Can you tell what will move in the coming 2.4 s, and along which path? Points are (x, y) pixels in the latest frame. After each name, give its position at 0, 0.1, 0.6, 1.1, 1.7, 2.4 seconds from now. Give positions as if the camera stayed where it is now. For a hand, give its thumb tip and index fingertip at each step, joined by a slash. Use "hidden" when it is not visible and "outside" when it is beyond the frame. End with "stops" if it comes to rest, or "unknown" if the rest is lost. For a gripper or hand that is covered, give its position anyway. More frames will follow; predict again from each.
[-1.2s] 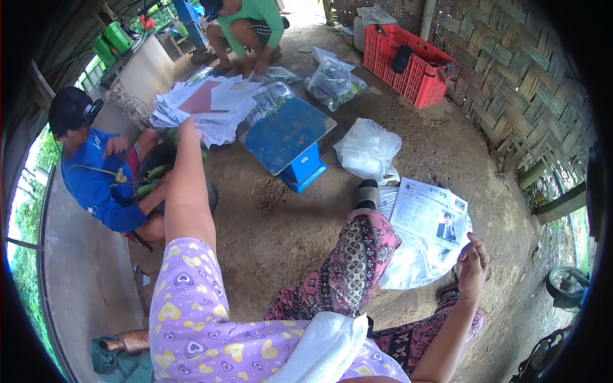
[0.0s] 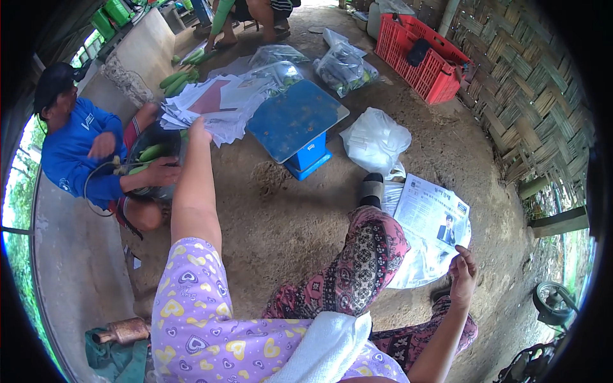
stack of white paper sheets with a reddish-brown patch: (216, 103) (218, 103) (219, 103) (224, 99) (222, 90) (237, 60)
left hand: (204, 115)/(204, 115) (203, 115)/(204, 114) (205, 115)/(205, 113) (209, 110)/(209, 109) (208, 99)/(213, 101) (262, 89)/(259, 85)
right hand: (461, 257)/(457, 249) (459, 257)/(455, 249) (457, 257)/(454, 249) (457, 258)/(454, 251) (455, 263)/(451, 253) (434, 246)/(431, 241)

